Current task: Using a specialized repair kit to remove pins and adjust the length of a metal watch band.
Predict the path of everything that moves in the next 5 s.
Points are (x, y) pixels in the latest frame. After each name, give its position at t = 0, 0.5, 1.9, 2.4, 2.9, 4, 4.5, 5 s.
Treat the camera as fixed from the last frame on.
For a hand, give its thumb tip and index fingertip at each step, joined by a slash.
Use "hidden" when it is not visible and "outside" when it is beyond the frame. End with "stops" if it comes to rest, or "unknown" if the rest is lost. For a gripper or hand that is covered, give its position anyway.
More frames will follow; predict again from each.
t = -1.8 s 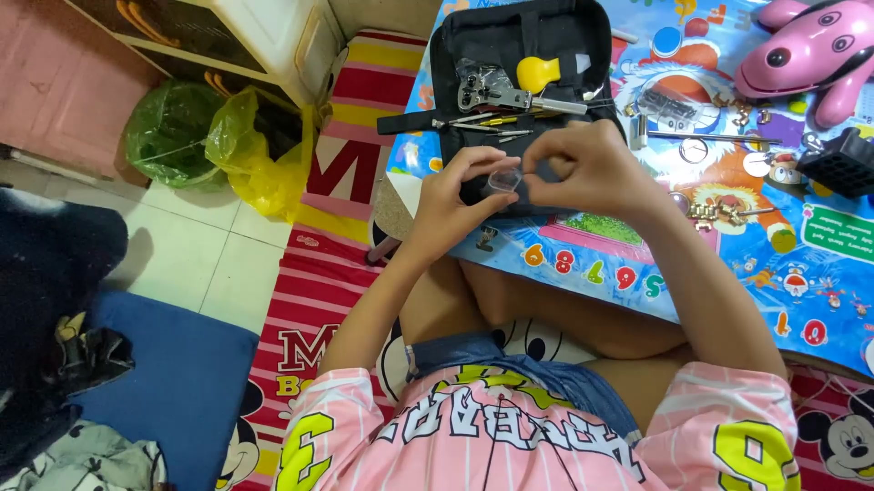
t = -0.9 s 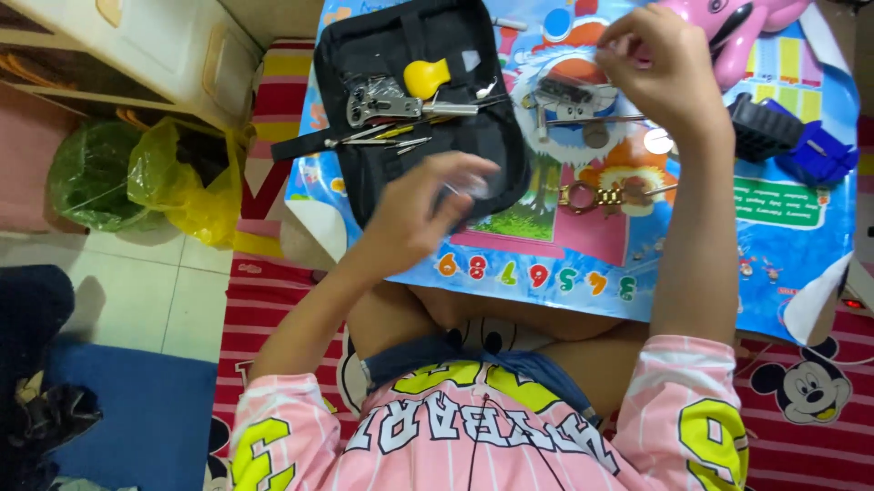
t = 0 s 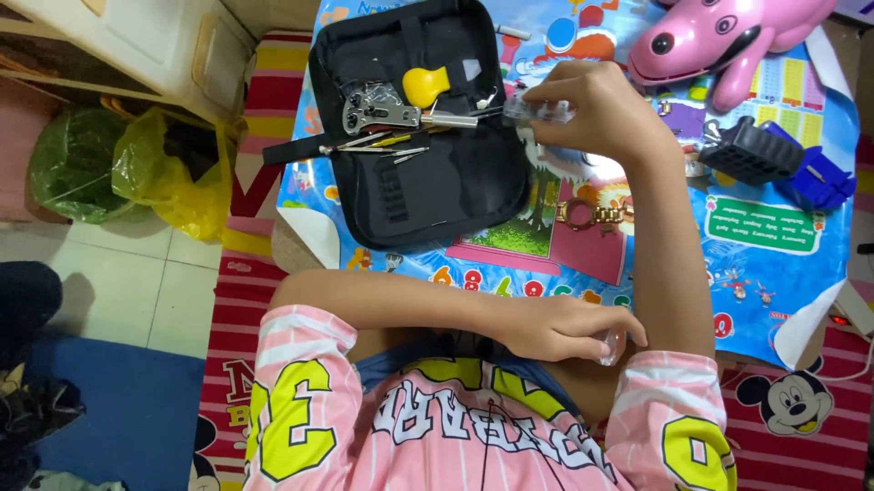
black zippered tool case: (421, 125) (421, 125) (393, 128) (376, 164) (351, 163) (332, 149) stops
small clear plastic lid: (613, 344) (609, 337) hidden hidden hidden hidden hidden (474, 177)
clear plastic box for small black bits: (537, 109) (538, 115) (554, 100) (564, 75) (567, 65) (512, 119) (485, 110) (491, 106)
left hand: (603, 347)/(634, 342) (602, 342)/(632, 332) (427, 243)/(415, 230) (428, 273)/(411, 290) (427, 253)/(412, 269) (488, 115)/(507, 101) (453, 104)/(462, 85) (470, 115)/(489, 96)
right hand: (541, 129)/(528, 92) (540, 133)/(527, 101) (565, 115)/(566, 76) (568, 87)/(577, 47) (559, 85)/(571, 46) (543, 130)/(536, 114) (527, 143)/(521, 131) (527, 115)/(535, 105)

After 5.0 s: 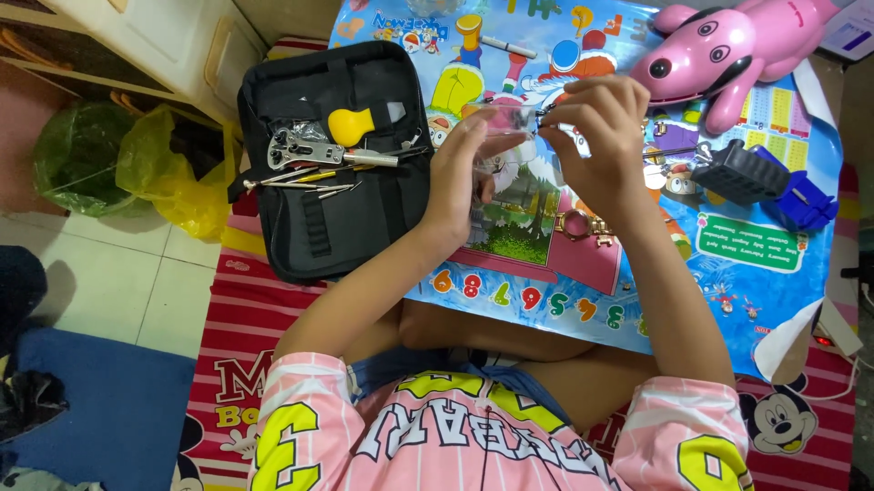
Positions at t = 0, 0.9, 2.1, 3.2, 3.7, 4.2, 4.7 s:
small clear plastic lid: (481, 191) (484, 182) (486, 177) stops
left hand: (479, 128)/(499, 109) (484, 130)/(503, 135) (485, 128)/(503, 132) (486, 129)/(502, 136) (481, 128)/(498, 133) (489, 127)/(509, 127) (492, 127)/(512, 128)
right hand: (537, 131)/(546, 121) (575, 145)/(568, 125) (548, 124)/(538, 100) (560, 121)/(557, 105) (567, 127)/(563, 108) (567, 111)/(573, 109) (561, 125)/(564, 116)

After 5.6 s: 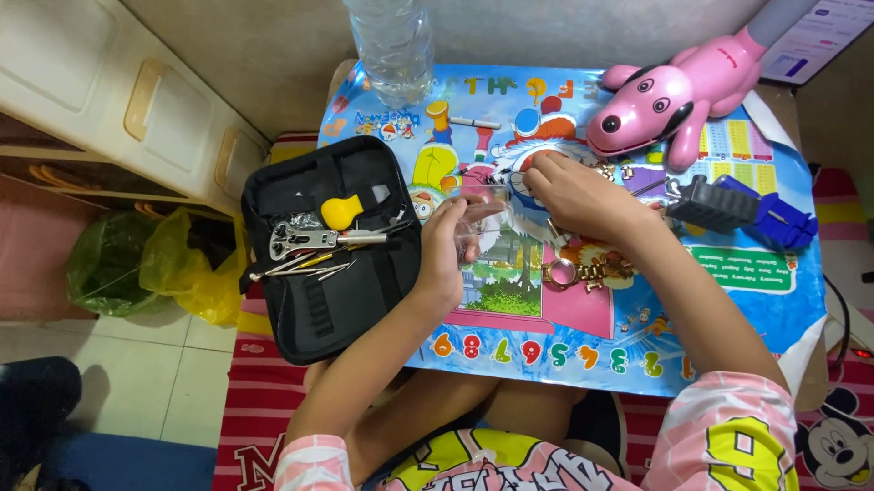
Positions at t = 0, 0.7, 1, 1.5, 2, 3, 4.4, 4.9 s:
left hand: (459, 204)/(478, 200) (459, 206)/(476, 205) (460, 205)/(476, 205) (460, 202)/(477, 204) (464, 210)/(482, 211) (470, 216)/(502, 219) (475, 198)/(483, 194) (481, 204)/(491, 193)
right hand: (533, 185)/(535, 181) (543, 186)/(534, 182) (547, 194)/(537, 185) (548, 192)/(536, 185) (548, 178)/(546, 174) (505, 215)/(496, 202) (520, 205)/(513, 183) (523, 202)/(505, 186)

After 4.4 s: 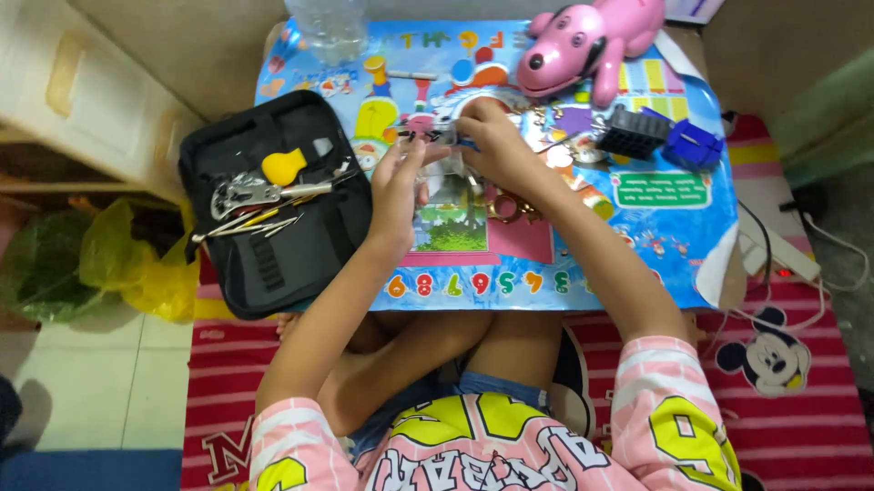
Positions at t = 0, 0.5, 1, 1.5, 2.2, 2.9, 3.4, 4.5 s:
clear plastic box for small black bits: (426, 145) (437, 158) (433, 149) (433, 142) (438, 150) (453, 157) (446, 151) (394, 135)
left hand: (416, 143)/(426, 142) (423, 150)/(434, 141) (426, 151)/(436, 143) (430, 146)/(433, 142) (434, 153)/(439, 147) (451, 161)/(458, 156) (438, 157)/(447, 147) (395, 142)/(393, 137)
right hand: (464, 153)/(454, 131) (466, 151)/(447, 136) (470, 156)/(462, 131) (469, 150)/(466, 140) (494, 128)/(492, 119) (469, 134)/(465, 120) (492, 109)/(490, 105) (447, 138)/(422, 113)

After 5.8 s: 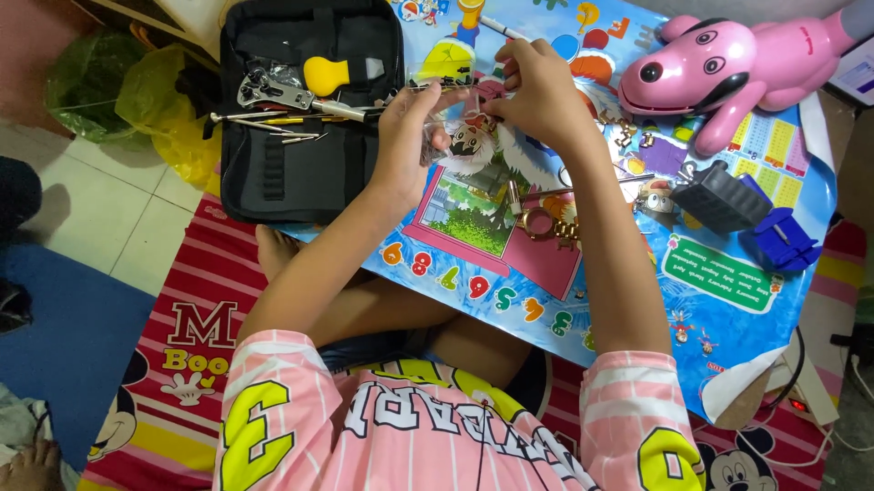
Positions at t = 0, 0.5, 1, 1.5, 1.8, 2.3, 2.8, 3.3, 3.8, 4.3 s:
left hand: (435, 89)/(438, 87) (431, 91)/(433, 90) (434, 87)/(438, 87) (437, 84)/(440, 86) (435, 84)/(436, 86) (440, 88)/(441, 88) (443, 94)/(446, 93) (445, 95)/(455, 94) (437, 91)/(442, 96) (437, 91)/(440, 87)
right hand: (489, 113)/(498, 63) (489, 105)/(504, 57) (508, 92)/(507, 71) (507, 84)/(511, 79) (506, 84)/(508, 78) (511, 78)/(513, 72) (513, 61)/(514, 51) (475, 81)/(478, 72) (500, 79)/(503, 63) (500, 114)/(486, 102)

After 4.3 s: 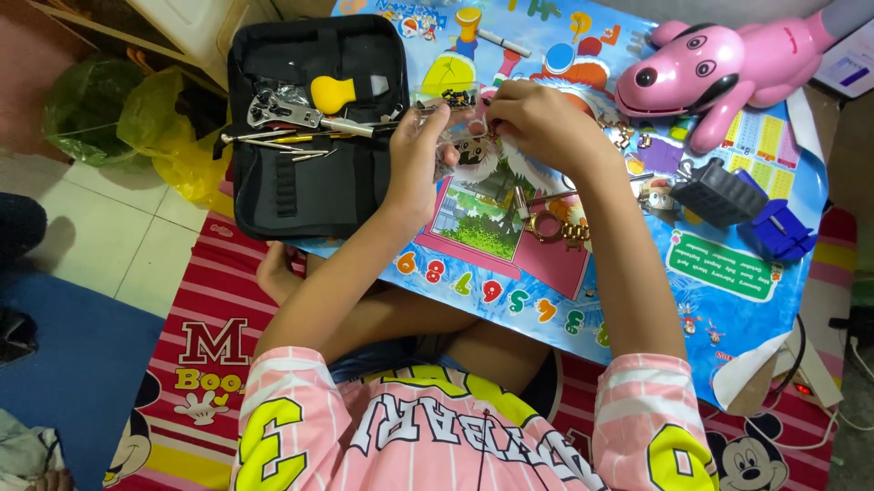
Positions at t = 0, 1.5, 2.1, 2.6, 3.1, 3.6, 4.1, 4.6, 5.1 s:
clear plastic box for small black bits: (448, 101) (454, 107) (431, 96) (435, 97) (441, 98) (447, 98) (449, 102) (438, 102) (437, 98)
left hand: (444, 112)/(446, 107) (447, 118)/(453, 116) (424, 105)/(427, 108) (437, 107)/(439, 109) (440, 109)/(443, 113) (447, 112)/(449, 113) (452, 114)/(456, 116) (439, 112)/(443, 116) (429, 114)/(434, 113)
right hand: (505, 130)/(491, 120) (500, 129)/(488, 111) (485, 125)/(484, 120) (484, 115)/(479, 89) (478, 108)/(481, 101) (483, 108)/(485, 100) (482, 89)/(479, 79) (485, 48)/(476, 41) (450, 110)/(453, 82)

